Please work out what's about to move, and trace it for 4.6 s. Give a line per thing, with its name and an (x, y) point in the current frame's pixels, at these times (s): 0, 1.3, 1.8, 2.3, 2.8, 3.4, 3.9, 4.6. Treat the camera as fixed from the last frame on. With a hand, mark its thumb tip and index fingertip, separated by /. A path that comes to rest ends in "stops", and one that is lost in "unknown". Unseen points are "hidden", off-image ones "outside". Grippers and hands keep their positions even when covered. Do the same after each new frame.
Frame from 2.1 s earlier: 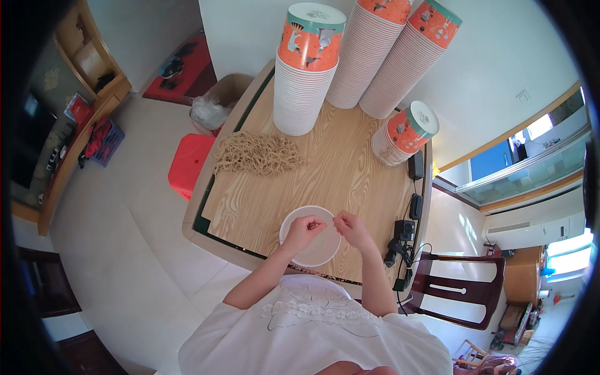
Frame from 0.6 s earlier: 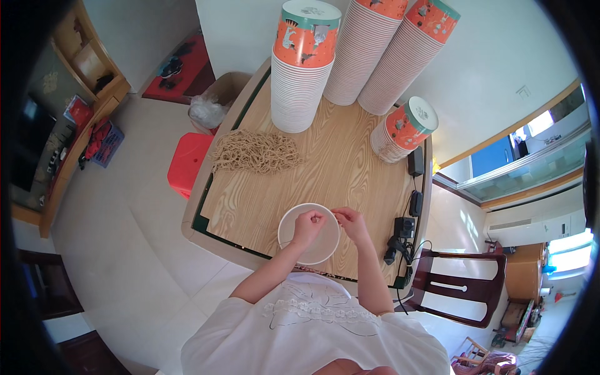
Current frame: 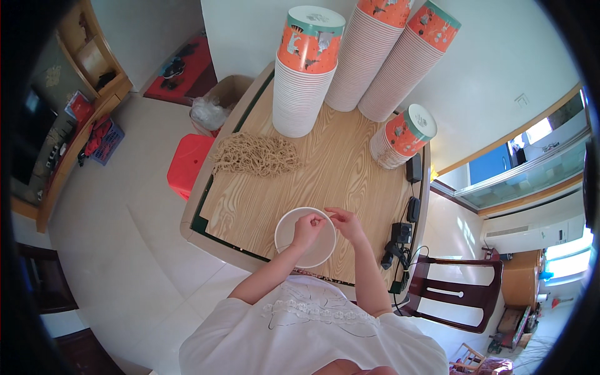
paper bucket with white interior: (306, 238) (305, 237) (305, 239) (324, 262) stops

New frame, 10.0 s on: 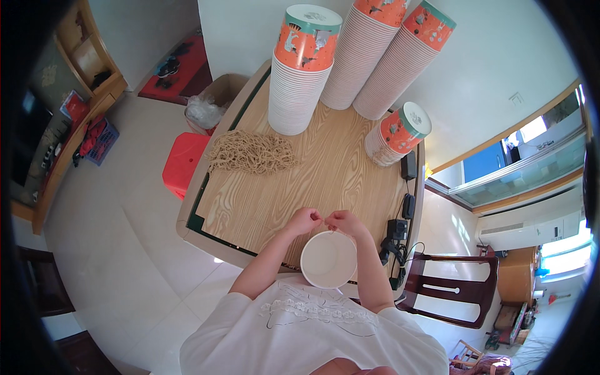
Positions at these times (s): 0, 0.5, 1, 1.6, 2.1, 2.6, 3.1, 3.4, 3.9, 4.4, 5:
piece of brown twine: (323, 221) (325, 218) (325, 216) (331, 218) (332, 219) (327, 218) (325, 217) (328, 220) (331, 226) stops
right hand: (326, 220)/(327, 224) (326, 217)/(326, 222) (329, 217)/(327, 220) (331, 213)/(330, 214) (331, 212)/(331, 212) (329, 220)/(329, 222) (328, 216)/(328, 219) (330, 221)/(329, 223) (333, 226)/(333, 232) (331, 224)/(333, 231) (334, 230)/(336, 233)

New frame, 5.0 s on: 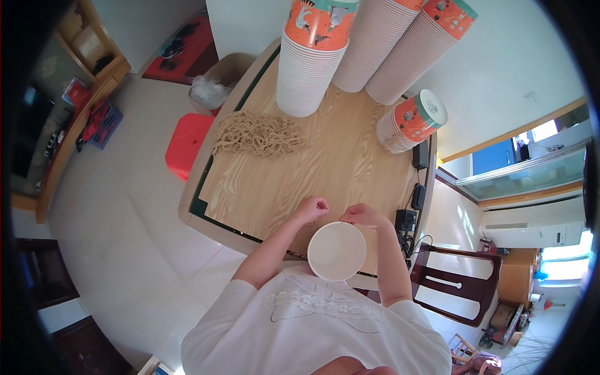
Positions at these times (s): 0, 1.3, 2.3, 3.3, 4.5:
paper bucket with white interior: (337, 251) (333, 249) (334, 249) (324, 235) (323, 224)
piece of brown twine: (341, 218) (337, 215) (336, 217) (331, 208) (327, 208)
right hand: (342, 219)/(343, 222) (343, 216)/(340, 215) (343, 222)/(340, 221) (330, 207)/(325, 198) (336, 209)/(335, 205)

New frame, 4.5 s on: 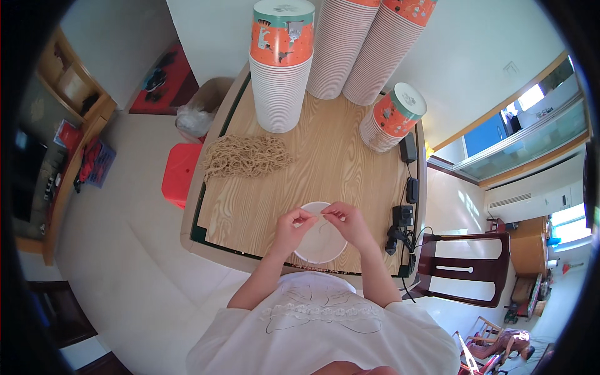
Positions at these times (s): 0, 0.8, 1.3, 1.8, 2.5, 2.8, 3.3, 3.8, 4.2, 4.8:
piece of brown twine: (320, 217) (330, 219) (338, 217) (331, 216) (329, 209) stops
left hand: (315, 221)/(312, 220) (334, 225)/(335, 214) (330, 217)/(330, 217) (328, 215)/(329, 216) (326, 213)/(325, 215) (328, 211)/(326, 214) (327, 210)/(325, 213) (327, 215)/(328, 217) (330, 217)/(332, 218) (329, 212)/(330, 212)
right hand: (328, 217)/(327, 213) (336, 222)/(335, 218) (342, 214)/(343, 213) (335, 218)/(335, 218) (337, 207)/(336, 200) (337, 208)/(334, 201) (335, 210)/(333, 203) (338, 207)/(336, 201) (338, 212)/(335, 210) (336, 207)/(338, 213)

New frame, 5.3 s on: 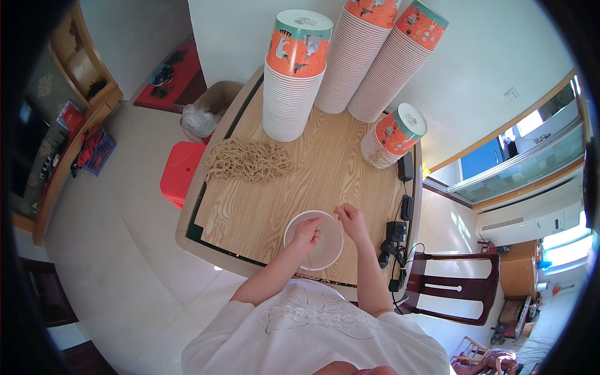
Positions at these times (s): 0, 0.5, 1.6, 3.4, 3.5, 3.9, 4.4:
paper bucket with white interior: (314, 241) (313, 241) (305, 235) (331, 260) stops
piece of brown twine: (330, 217) (327, 215) (328, 217) (322, 226) (322, 226) (318, 230) (324, 228)
left hand: (322, 219)/(319, 221) (323, 219)/(319, 221) (324, 220)/(321, 217) (320, 227)/(319, 225) (320, 227)/(319, 226) (313, 236)/(314, 234) (314, 232)/(322, 229)
right hand: (338, 209)/(337, 212) (333, 212)/(330, 213) (329, 214)/(327, 215) (326, 225)/(327, 225) stops

